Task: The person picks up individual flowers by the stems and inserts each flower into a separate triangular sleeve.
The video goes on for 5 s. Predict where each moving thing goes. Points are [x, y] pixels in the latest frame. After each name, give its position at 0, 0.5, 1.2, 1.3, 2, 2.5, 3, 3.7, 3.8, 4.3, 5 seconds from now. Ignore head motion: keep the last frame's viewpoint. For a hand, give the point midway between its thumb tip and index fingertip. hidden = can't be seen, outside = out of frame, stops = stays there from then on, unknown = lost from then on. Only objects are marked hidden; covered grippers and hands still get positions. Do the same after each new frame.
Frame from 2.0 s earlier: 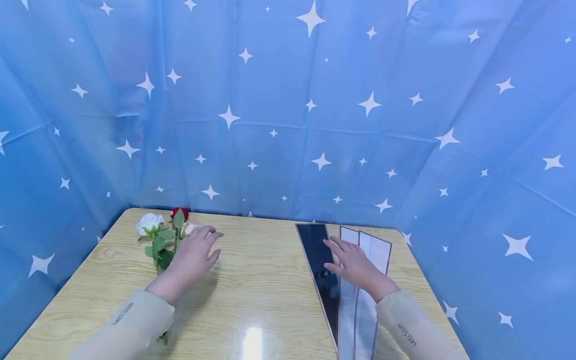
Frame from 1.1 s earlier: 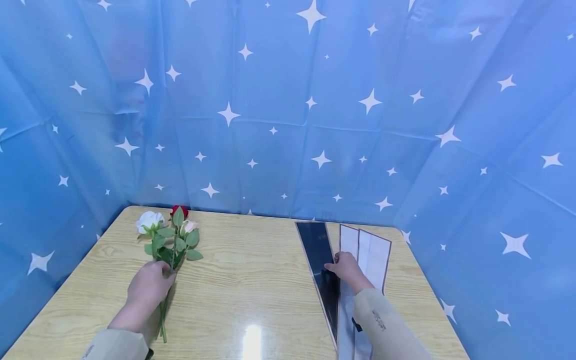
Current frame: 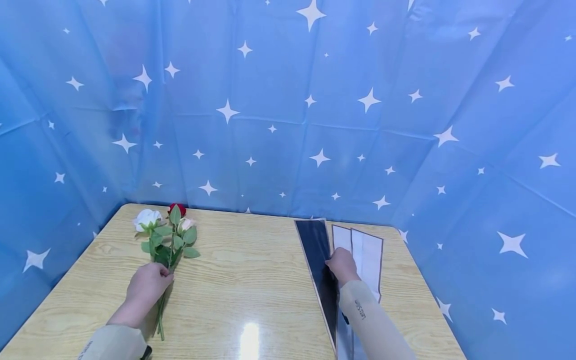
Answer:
pale pink rose: [177, 250] [178, 247] [180, 241] [181, 240] [183, 235] [178, 229] [179, 224] [182, 220] [184, 220] [188, 218] [190, 203]
black triangular flower sleeve: [321, 268] [321, 265] [318, 255] [318, 254] [315, 250] [312, 251] [314, 264] [306, 258] [310, 256] [308, 244] [308, 246]
left hand: [176, 278] [175, 275] [175, 271] [175, 269] [174, 263] [173, 254] [175, 248] [180, 245] [180, 245] [184, 244] [193, 233]
right hand: [337, 264] [338, 260] [334, 241] [334, 238] [330, 236] [329, 234] [335, 235] [329, 221] stops

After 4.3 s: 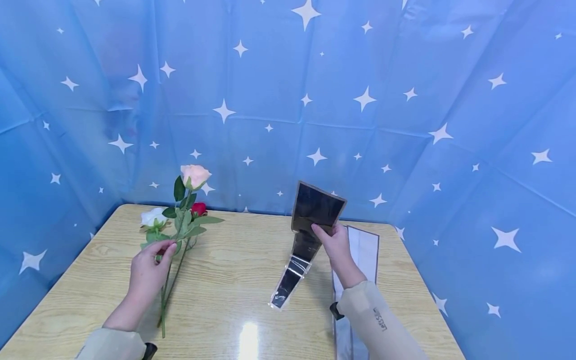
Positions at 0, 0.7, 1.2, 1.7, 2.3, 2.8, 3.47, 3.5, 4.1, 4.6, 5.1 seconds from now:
pale pink rose: [184, 215] [186, 199] [195, 184] [205, 163] [202, 137] [203, 125] [204, 128] [204, 128] [225, 137] [222, 141] [235, 149]
black triangular flower sleeve: [306, 242] [305, 244] [292, 251] [288, 256] [285, 260] [284, 262] stops
left hand: [181, 244] [190, 233] [206, 221] [219, 203] [225, 181] [235, 173] [239, 175] [239, 175] [250, 185] [253, 187] [263, 195]
right hand: [322, 221] [322, 218] [309, 230] [301, 237] [296, 241] [292, 244] stops

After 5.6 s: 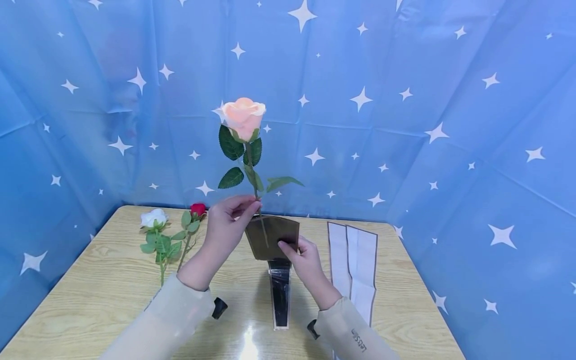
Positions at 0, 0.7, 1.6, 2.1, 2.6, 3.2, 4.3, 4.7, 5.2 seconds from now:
pale pink rose: [249, 160] [246, 165] [250, 166] [255, 174] [255, 178] [260, 185] [265, 192] [269, 192] [274, 194]
left hand: [266, 202] [265, 204] [266, 202] [268, 208] [268, 209] [272, 212] stops

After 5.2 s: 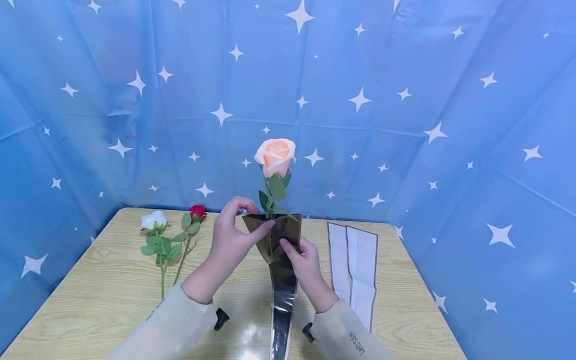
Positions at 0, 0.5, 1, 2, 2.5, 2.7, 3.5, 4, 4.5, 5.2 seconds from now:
pale pink rose: [273, 195] [272, 193] [266, 195] [277, 192] [265, 191] [259, 190] [260, 191] [260, 192] [259, 188] [263, 184]
left hand: [270, 216] [263, 189] [273, 193] [281, 198] [272, 194] [268, 192] [270, 193] [269, 193] [269, 189] [272, 187]

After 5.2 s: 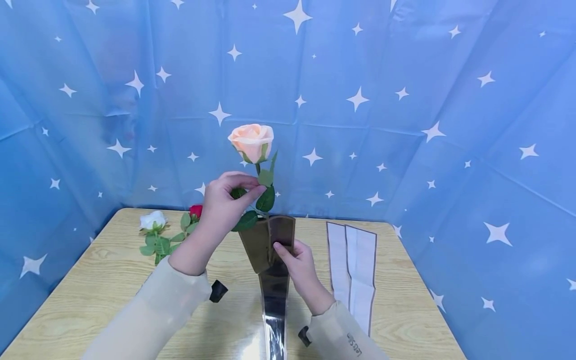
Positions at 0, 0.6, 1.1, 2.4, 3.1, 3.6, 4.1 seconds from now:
pale pink rose: [261, 183] [266, 191] [268, 200] [268, 209] [271, 211] stops
left hand: [270, 186] [274, 194] [275, 202] [273, 199] [274, 202] stops

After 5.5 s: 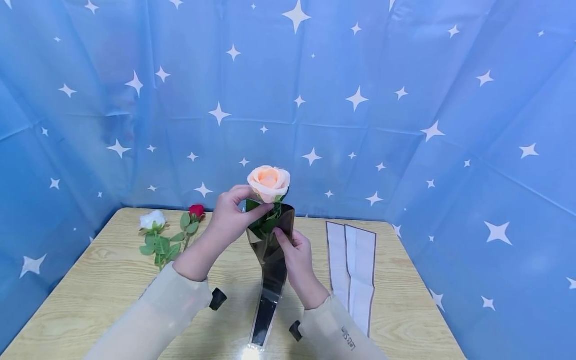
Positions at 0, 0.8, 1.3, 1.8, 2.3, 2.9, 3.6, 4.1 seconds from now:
left hand: [277, 204] [276, 211] [275, 206] [276, 210] [273, 195] [279, 214] [280, 212] [284, 215]

